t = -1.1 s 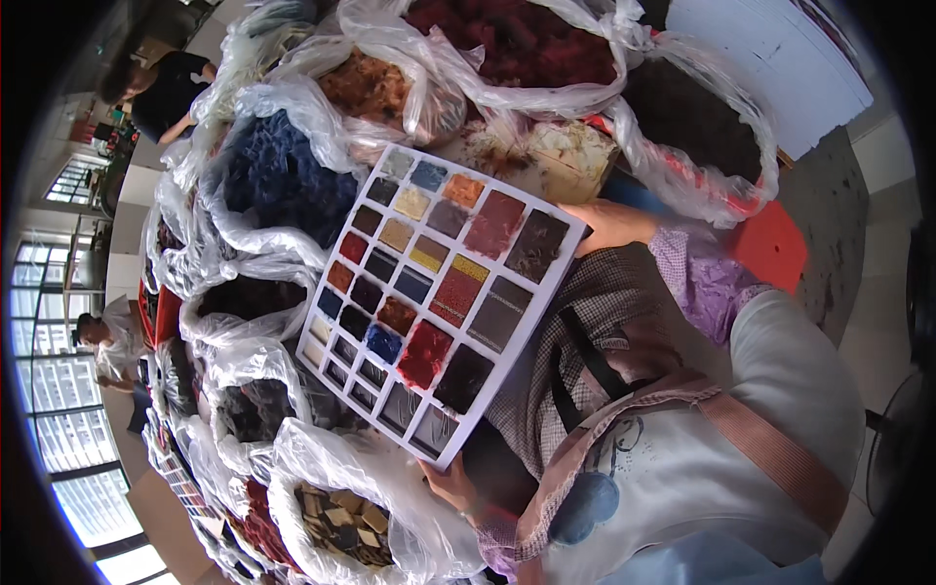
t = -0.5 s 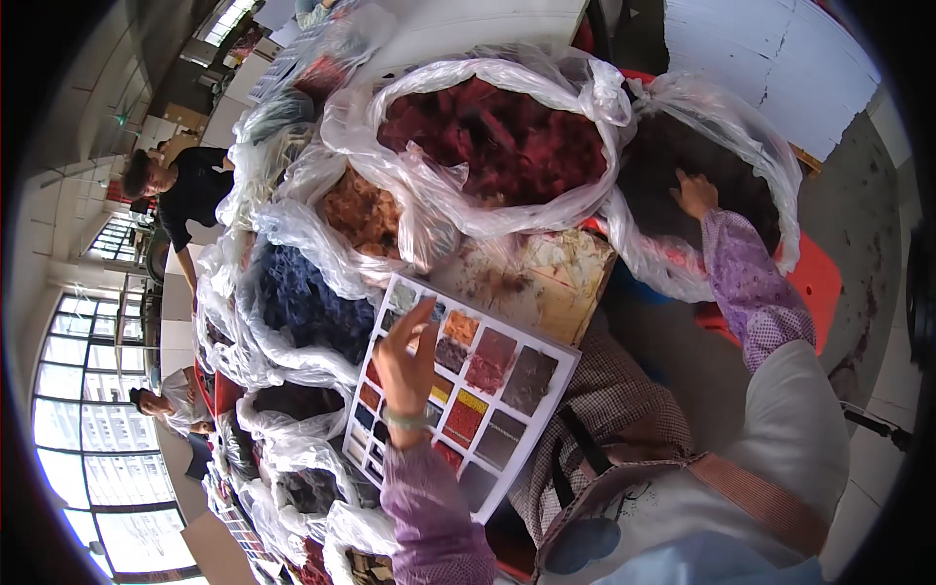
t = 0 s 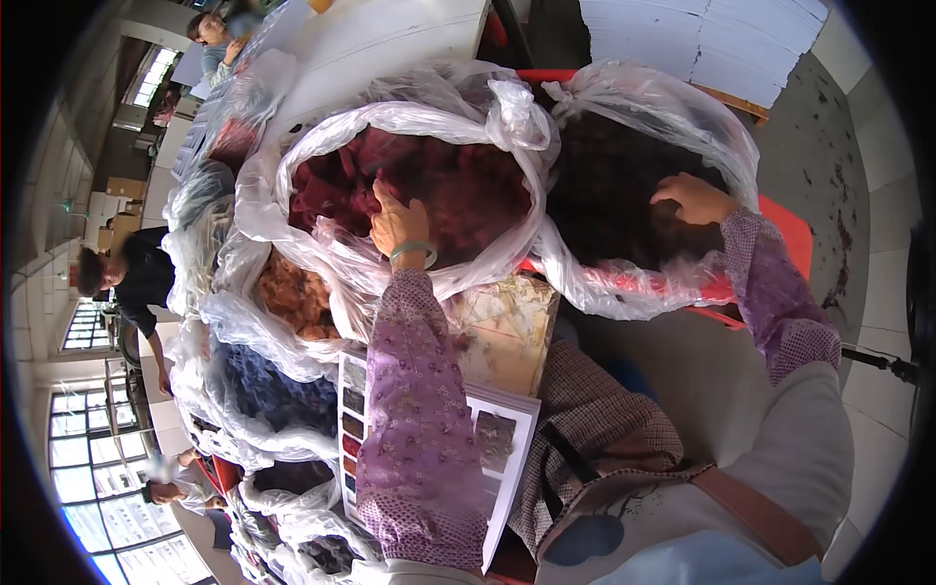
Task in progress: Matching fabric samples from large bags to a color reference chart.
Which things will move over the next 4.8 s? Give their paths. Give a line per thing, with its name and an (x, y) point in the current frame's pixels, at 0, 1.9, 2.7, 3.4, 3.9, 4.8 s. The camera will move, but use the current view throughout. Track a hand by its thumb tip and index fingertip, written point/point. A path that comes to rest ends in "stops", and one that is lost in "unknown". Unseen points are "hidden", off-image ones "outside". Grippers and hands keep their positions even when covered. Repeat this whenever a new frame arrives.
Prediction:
large burgundy fabric swatch: hidden (398, 257) (422, 571) (429, 555) stops
large dark brown fabric swatch: (670, 222) hidden (449, 558) (457, 570) stops
left hand: (412, 200)/(372, 182) (399, 266)/(390, 263) (424, 565)/(413, 556) (446, 550)/(427, 545) (636, 559)/(635, 557) (657, 565)/(665, 567)
right hand: (677, 213)/(657, 203) (676, 135)/(685, 124) (449, 521)/(439, 517) (469, 544)/(467, 544) (478, 546)/(467, 546) (474, 545)/(460, 547)

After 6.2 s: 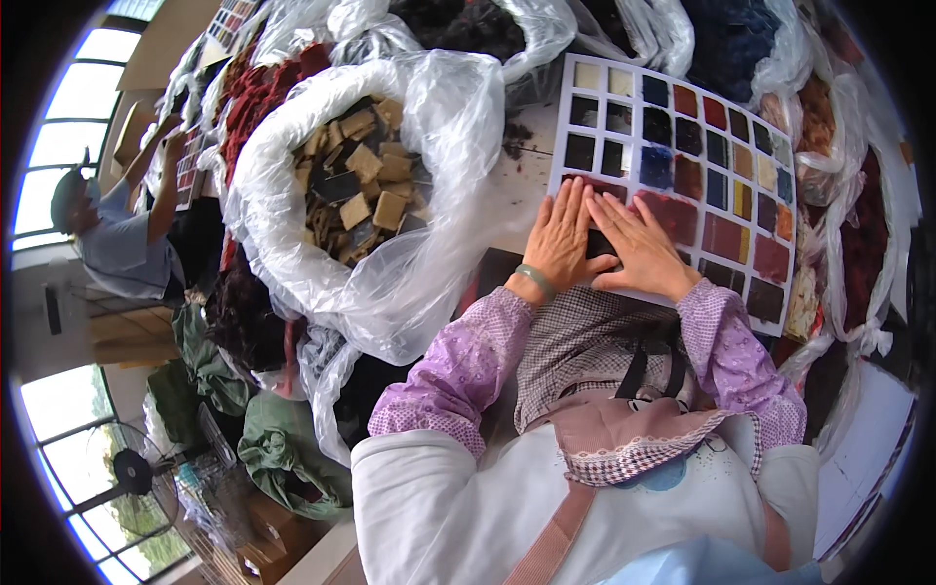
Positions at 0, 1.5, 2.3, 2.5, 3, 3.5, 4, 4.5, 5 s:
small tan fabric swatch: hidden (627, 82) (613, 91) stops
small black fabric swatch: hidden (328, 376) (579, 85) (582, 87) stops
small charcoal gray fabric swatch: hidden hidden hidden hidden hidden hidden hidden (400, 6) outside
left hand: (612, 260)/(587, 189) (313, 375)/(308, 370) (572, 73)/(578, 67) (573, 85)/(579, 74) (600, 116)/(590, 76) (586, 106)/(601, 93) (421, 18)/(425, 13) (398, 8)/(389, 0) outside/(397, 7)
right hand: (594, 286)/(594, 202) (623, 62)/(621, 63) (617, 98)/(611, 82) (617, 100)/(612, 85) (623, 100)/(621, 86) (623, 103)/(625, 89) (625, 67)/(614, 47) (629, 72)/(615, 54) (639, 47)/(636, 31)

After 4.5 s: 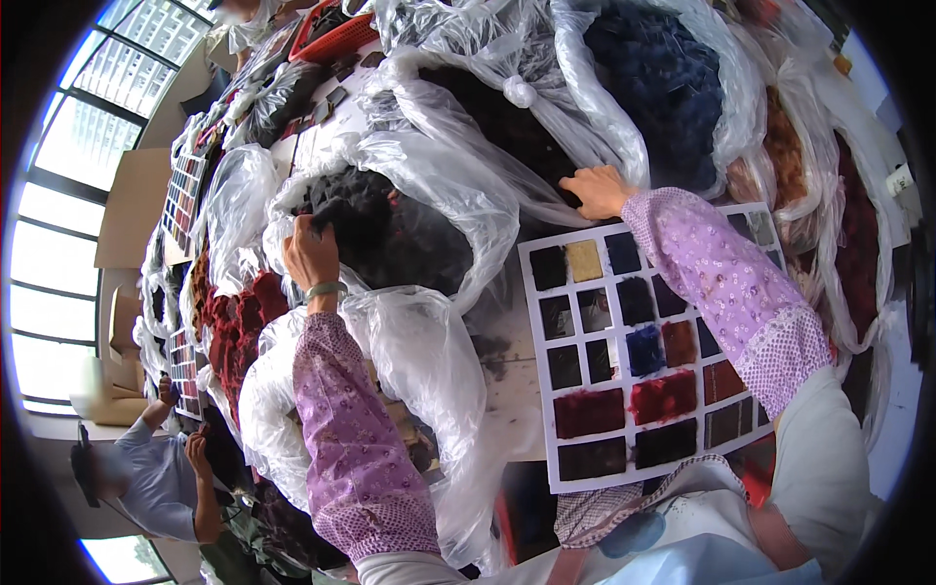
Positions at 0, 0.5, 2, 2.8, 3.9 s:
small charcoal gray fabric swatch: (328, 222) (340, 201) (370, 223) (346, 251) (483, 282)
left hand: (327, 226)/(315, 219) (337, 211)/(326, 218) (383, 233)/(364, 182) (348, 263)/(340, 231) (481, 295)/(479, 257)
right hand: (585, 203)/(564, 184) (587, 172)/(577, 150) (440, 188)/(452, 166) (574, 149)/(574, 151) (589, 183)/(580, 172)

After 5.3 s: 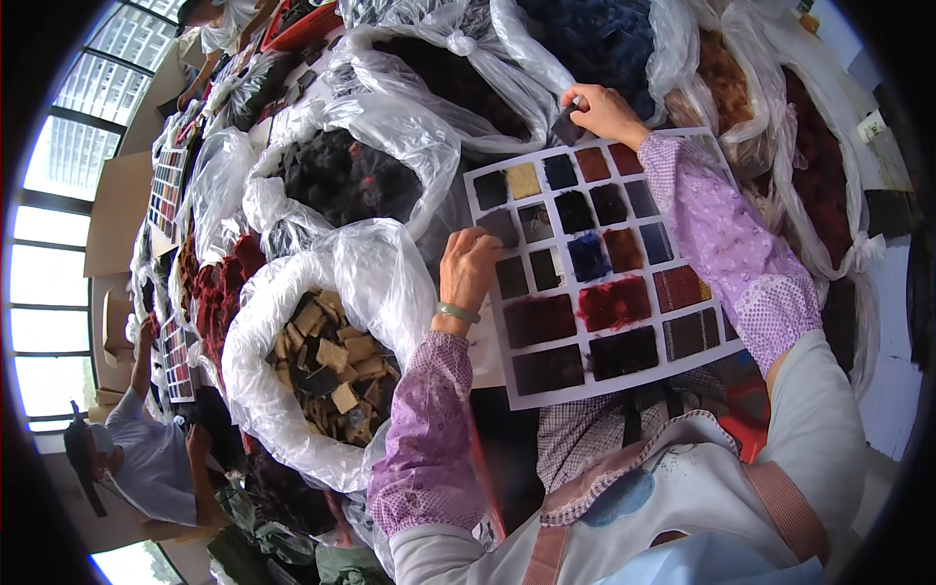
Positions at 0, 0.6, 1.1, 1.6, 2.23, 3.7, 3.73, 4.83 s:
small dark brown fabric swatch: (567, 126) (546, 121) (528, 127) (523, 131) (512, 131) (529, 234) (528, 236) hidden
left hand: (499, 252)/(499, 248) (519, 237)/(518, 212) (533, 144)/(513, 115) (516, 146)/(509, 120) (530, 136)/(513, 111) (515, 258)/(503, 223) (515, 259)/(504, 223) (605, 96)/(601, 85)
right hand: (569, 120)/(562, 110) (557, 110)/(551, 100) (541, 119)/(535, 116) (554, 92)/(546, 68) (521, 125)/(525, 133) (530, 229)/(531, 228) (529, 229)/(530, 228) (707, 110)/(703, 92)

